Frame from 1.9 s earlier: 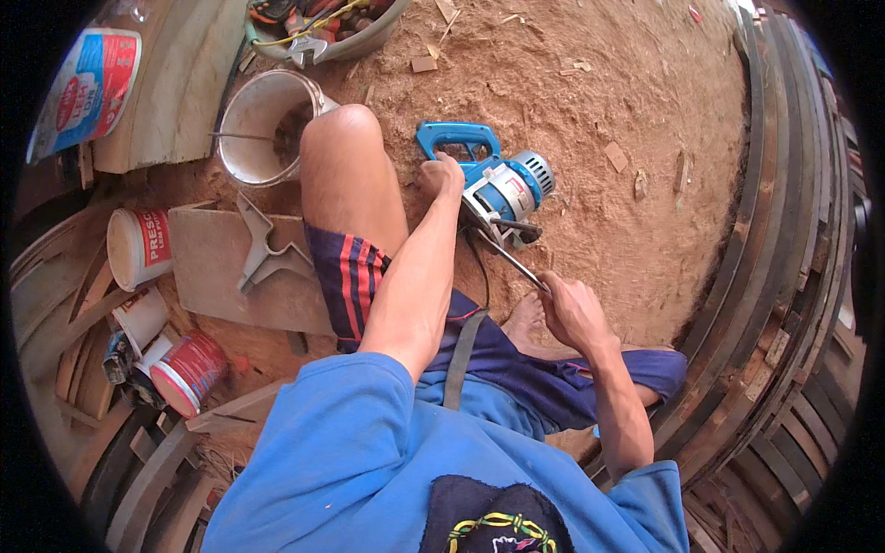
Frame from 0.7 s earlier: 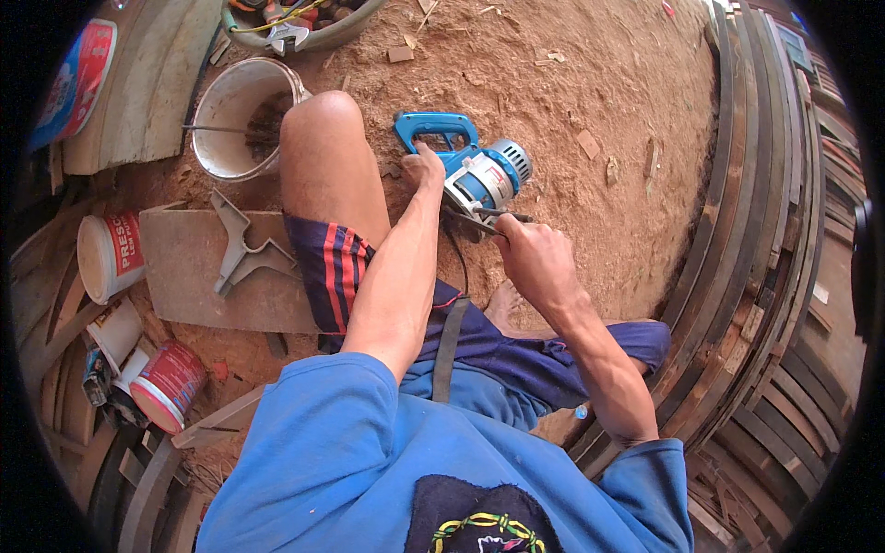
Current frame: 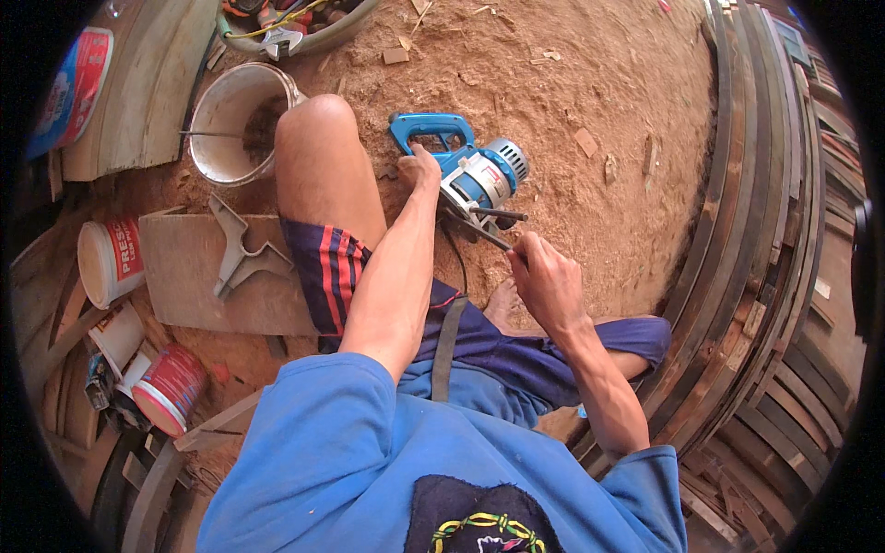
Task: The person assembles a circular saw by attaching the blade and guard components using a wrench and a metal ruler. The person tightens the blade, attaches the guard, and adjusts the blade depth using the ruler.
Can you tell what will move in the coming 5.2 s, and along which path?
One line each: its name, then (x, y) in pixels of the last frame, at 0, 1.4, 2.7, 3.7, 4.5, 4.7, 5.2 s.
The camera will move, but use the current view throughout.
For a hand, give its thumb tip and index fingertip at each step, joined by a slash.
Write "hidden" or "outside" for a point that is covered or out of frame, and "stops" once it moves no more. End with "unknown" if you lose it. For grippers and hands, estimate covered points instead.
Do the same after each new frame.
blue and silver electric router: (473, 177) (466, 182) (461, 183) (448, 191) (460, 196) stops
silver open-end wrench: (491, 238) (463, 253) (427, 249) (411, 269) (408, 285) stops
left hand: (413, 140)/(414, 162) (402, 146)/(400, 167) (477, 139)/(463, 134) (454, 141)/(438, 146) (459, 149)/(446, 154) stops
right hand: (512, 255)/(521, 249) (479, 271)/(483, 267) (456, 270)/(459, 273) (445, 270)/(444, 280) (439, 282)/(438, 288) (435, 282)/(436, 287) (435, 275)/(447, 270)

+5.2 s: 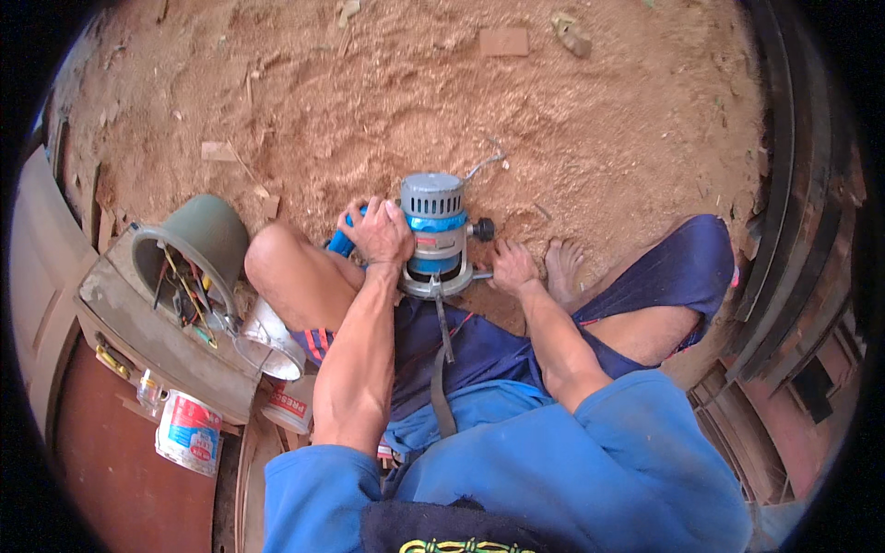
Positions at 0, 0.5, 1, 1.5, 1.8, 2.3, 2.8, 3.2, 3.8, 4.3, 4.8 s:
blue and silver electric router: (433, 234) (429, 232) (439, 203) (428, 206) (433, 193) (432, 195) (428, 206) (423, 215) (443, 231) (427, 205) (428, 196)
silver open-end wrench: (483, 275) (476, 263) (498, 231) (534, 290) (285, 356) (261, 359) stops
left hand: (392, 205)/(391, 209) (390, 200)/(390, 203) (400, 173)/(397, 174) (425, 246)/(409, 218) (447, 230)/(399, 198) (450, 228)/(399, 211) (454, 253)/(390, 225) (444, 262)/(407, 246) (389, 223)/(400, 218) (370, 209)/(389, 202) (378, 201)/(386, 193)
right hand: (486, 270)/(495, 256) (486, 273)/(491, 253) (508, 268)/(522, 258) (604, 362)/(589, 324) (303, 412)/(284, 402) (236, 433)/(222, 430) (497, 231)/(492, 204) (461, 247)/(480, 232) (423, 198)/(449, 176) (495, 276)/(500, 273) (469, 224)/(461, 216)

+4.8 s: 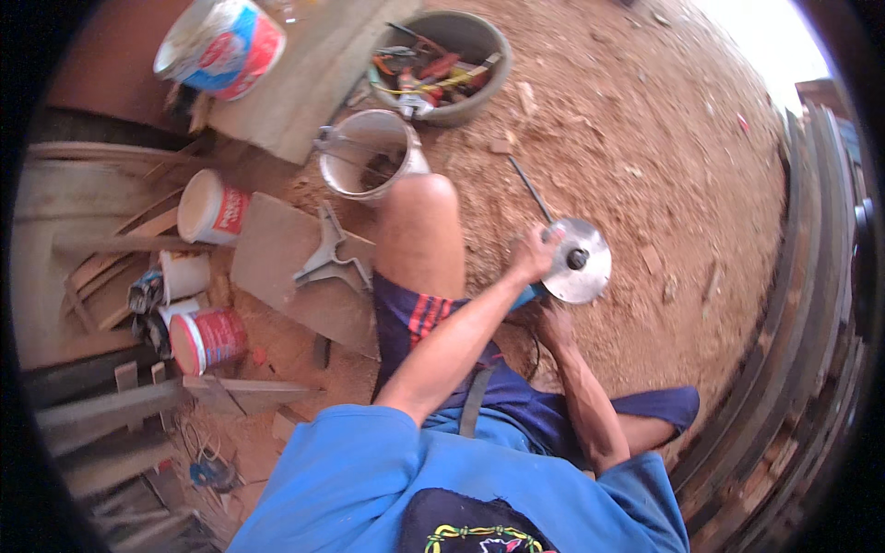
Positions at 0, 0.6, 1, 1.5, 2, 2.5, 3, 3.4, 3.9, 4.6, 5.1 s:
blue and silver electric router: (573, 263) (600, 255) (586, 259) (588, 259) (571, 263) (571, 257) (587, 299) hidden hidden hidden hidden
gray Y-shaped metal edge guide: (332, 254) (332, 254) (344, 256) (346, 252) (301, 236) (809, 222) (743, 440) (746, 379) (598, 492) (172, 493) (123, 463)
left hand: (563, 231)/(547, 235) (576, 227)/(560, 229) (579, 225)/(565, 229) (579, 227)/(566, 230) (561, 230)/(542, 236) (534, 304)/(517, 284) (592, 402)/(554, 385) unknown
right hand: (534, 309)/(534, 301) (399, 216)/(412, 164) (382, 255)/(384, 249) (364, 261)/(369, 236) (321, 260)/(320, 248) (778, 245)/(786, 228) (730, 432)/(726, 439) (750, 377)/(750, 389) (560, 455)/(562, 473) (139, 492)/(144, 499) (122, 464)/(125, 470)

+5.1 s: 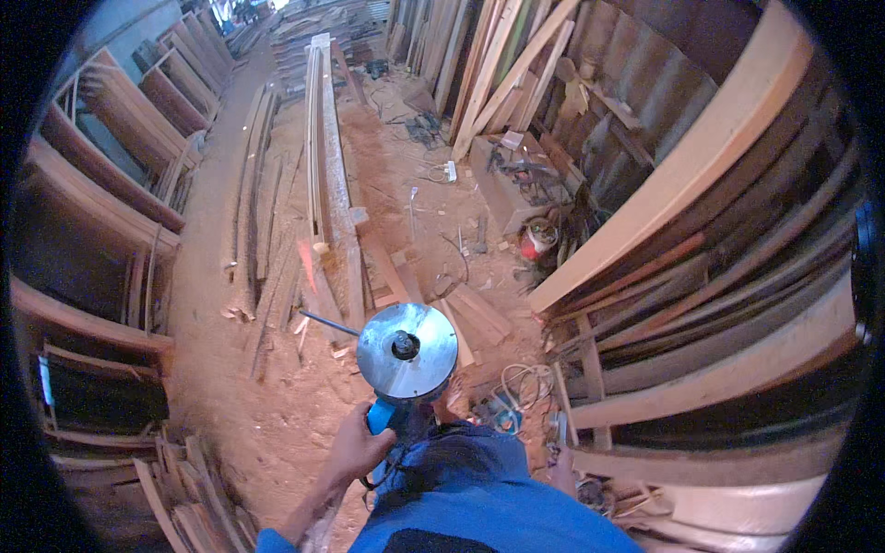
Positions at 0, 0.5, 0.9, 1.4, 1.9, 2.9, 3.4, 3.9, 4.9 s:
blue and silver electric router: (407, 355) (462, 203) (429, 107) (371, 86) (354, 120) (336, 176) (318, 149) (318, 149) (338, 181)
gray Y-shaped metal edge guide: (557, 433) (583, 261) (515, 142) (424, 78) (353, 108) (316, 158) (334, 158) (386, 243) (370, 287)
left hand: (392, 431)/(382, 416) (446, 276)/(440, 267) (446, 168)/(436, 169) (413, 126)/(399, 139) (418, 138)/(410, 156) (384, 170)/(390, 186) (382, 171)/(373, 191) (392, 228)/(384, 241) (380, 272)/(368, 285)
right hand: (558, 442)/(552, 442) (590, 277)/(578, 265) (519, 141)/(510, 146) (428, 82)/(426, 89) (364, 108)/(363, 114) (326, 155)/(327, 168) (358, 137)/(356, 148) (364, 132)/(360, 151) (392, 160)/(384, 157)

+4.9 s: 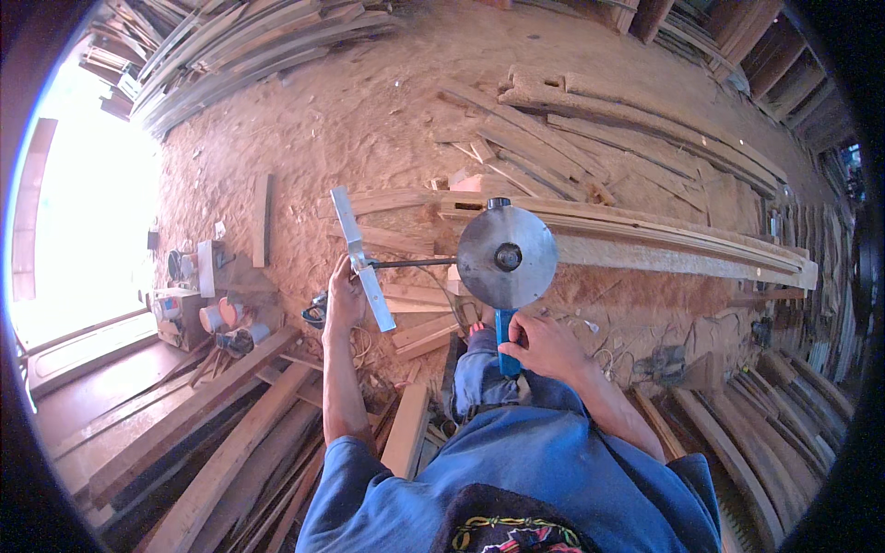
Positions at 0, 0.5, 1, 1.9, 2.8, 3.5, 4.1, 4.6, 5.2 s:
blue and silver electric router: (506, 261) (505, 261) (505, 261) (505, 262) (503, 268) (507, 264) (505, 259) (504, 260) (483, 269)
gray Y-shaped metal edge guide: (359, 260) (348, 262) (355, 267) (354, 267) (428, 265) (463, 256) (475, 255) (476, 254) (445, 266)
long grooved wooden plank with a slot: (643, 234) (643, 234) (643, 234) (643, 234) (643, 234) (643, 234) (643, 234) (643, 234) (664, 237)
left hand: (373, 276)/(366, 259) (334, 257)/(346, 249) (341, 260)/(355, 254) (359, 276)/(354, 252) (388, 281)/(402, 248) (428, 277)/(431, 241) (463, 304)/(426, 278) (524, 322)/(462, 284) (496, 319)/(439, 293)
right hand: (502, 348)/(520, 338) (499, 349)/(519, 339) (500, 348)/(517, 338) (500, 350)/(516, 339) (495, 355)/(511, 346) (497, 347)/(512, 338) (502, 348)/(515, 334) (625, 309)/(634, 320) (666, 251)/(665, 232)

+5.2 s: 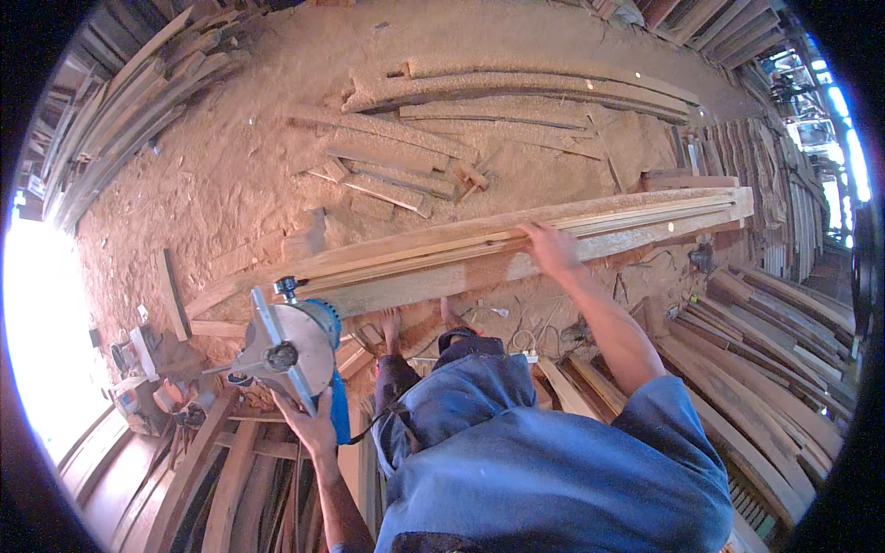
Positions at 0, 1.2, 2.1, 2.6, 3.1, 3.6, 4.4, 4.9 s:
blue and silver electric router: (295, 353) (260, 355) (305, 348) (311, 347) (322, 348) (314, 355) (308, 360) (302, 363)
gray Y-shaped metal edge guide: (265, 355) (229, 362) (274, 351) (281, 350) (290, 349) (281, 352) (276, 356) (282, 362)
long grooved wooden plank with a slot: (519, 236) (617, 227) (579, 244) stops
left hand: (327, 391)/(272, 379) (279, 398)/(246, 390) (294, 397)/(272, 379) (297, 382)/(275, 358) (302, 381)/(285, 352) (299, 372)/(272, 349) (292, 374)/(266, 346) (301, 379)/(271, 350)
right hand: (528, 248)/(522, 226) (620, 241)/(629, 226) (394, 314)/(391, 303) (343, 272)/(345, 259) (293, 293)/(319, 290) (304, 296)/(310, 288) (295, 291)/(294, 268) (302, 373)/(325, 309)

